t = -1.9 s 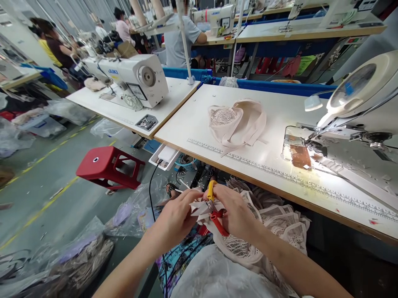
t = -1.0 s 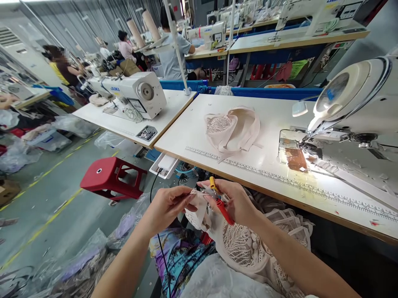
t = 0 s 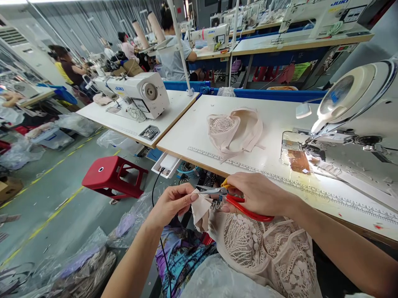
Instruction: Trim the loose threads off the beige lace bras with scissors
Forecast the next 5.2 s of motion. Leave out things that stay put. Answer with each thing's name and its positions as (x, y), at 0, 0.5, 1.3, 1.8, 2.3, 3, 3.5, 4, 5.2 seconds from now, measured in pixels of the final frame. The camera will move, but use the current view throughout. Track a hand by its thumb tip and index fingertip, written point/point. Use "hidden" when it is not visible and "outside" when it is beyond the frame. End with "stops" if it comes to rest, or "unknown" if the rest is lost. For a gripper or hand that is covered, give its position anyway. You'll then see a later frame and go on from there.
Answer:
red and yellow scissors: (230, 195) (230, 197) (237, 200) (227, 191) (217, 189) (248, 218) outside outside (259, 131)
beige lace bra: (204, 215) (207, 216) (207, 217) (208, 214) (193, 202) (202, 191) (287, 241) (241, 249) (241, 249)
beige lace bra: (234, 132) (234, 132) (234, 132) (234, 132) (234, 132) (234, 132) (234, 132) (234, 132) (181, 194)
left hand: (198, 194)/(194, 203) (205, 199)/(196, 206) (206, 198)/(197, 204) (201, 198)/(203, 199) (165, 191)/(172, 178) (188, 176)/(189, 170) (208, 215)/(201, 198) (207, 208)/(204, 211) (159, 172)/(159, 177)
right hand: (221, 205)/(237, 196) (227, 196)/(240, 196) (236, 200)/(249, 203) (217, 197)/(222, 195) (213, 191)/(220, 192) (224, 216)/(236, 192) outside (330, 265)/(332, 269) (242, 147)/(241, 147)

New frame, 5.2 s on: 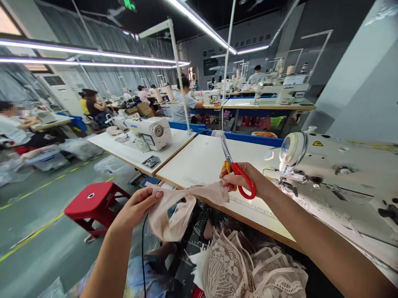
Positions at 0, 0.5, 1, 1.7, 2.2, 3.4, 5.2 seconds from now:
red and yellow scissors: (233, 168) (197, 187) (201, 199) (205, 211) (205, 214) (206, 237) (220, 245)
beige lace bra: (177, 211) (165, 245) (187, 240) (187, 235) (185, 241) (190, 246) (195, 250)
left hand: (163, 193)/(160, 199) (147, 210)/(152, 214) (176, 219)/(184, 212) (183, 218)/(190, 228) (183, 223)/(186, 230) (194, 239)/(195, 245) (187, 240)/(190, 244)
right hand: (222, 178)/(223, 179) (183, 200)/(187, 198) unknown

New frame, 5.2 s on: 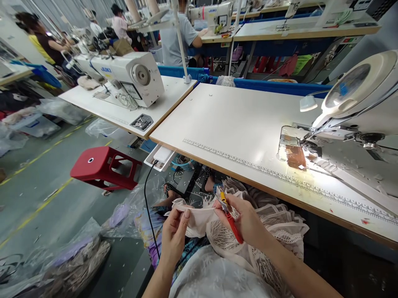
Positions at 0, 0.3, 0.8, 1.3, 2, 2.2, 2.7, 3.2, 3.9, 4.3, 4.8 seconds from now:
red and yellow scissors: (228, 213) (232, 209) (206, 211) (227, 195) (241, 189) (246, 183) (248, 181) (235, 179) hidden hidden (219, 190)
beige lace bra: (199, 220) (198, 220) (193, 216) (202, 206) (202, 201) (202, 200) (201, 202) (194, 206) (189, 209) (191, 208) (188, 209)
left hand: (189, 210)/(193, 211) (188, 209)/(191, 208) (179, 205)/(177, 184) (194, 188)/(194, 195) (194, 178)/(195, 180) (193, 178)/(197, 178) (192, 176)/(195, 176) (180, 169)/(184, 169) (172, 167)/(176, 172) (175, 172)/(174, 176) (179, 180)/(179, 185)
right hand: (214, 211)/(221, 213) (215, 209)/(220, 206) (203, 204)/(212, 201) (204, 190)/(210, 185) (205, 180)/(206, 176) (206, 180)/(208, 172) (205, 177)/(208, 168) (194, 172)/(198, 163) (189, 170)/(194, 170) (190, 174)/(196, 170) (208, 190)/(226, 177)

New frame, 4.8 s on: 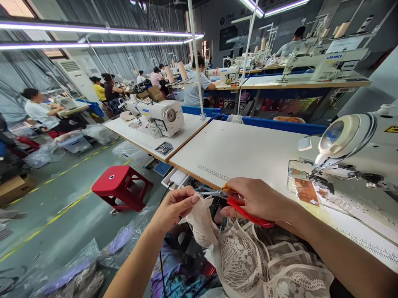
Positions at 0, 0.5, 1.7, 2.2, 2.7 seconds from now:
red and yellow scissors: (231, 196) (227, 200) hidden outside outside
beige lace bra: (204, 223) (202, 228) (229, 210) (219, 246) outside
left hand: (199, 197)/(197, 203) (202, 201)/(198, 206) (215, 187)/(216, 184) (211, 239)/(227, 243) (183, 291)/(189, 297)

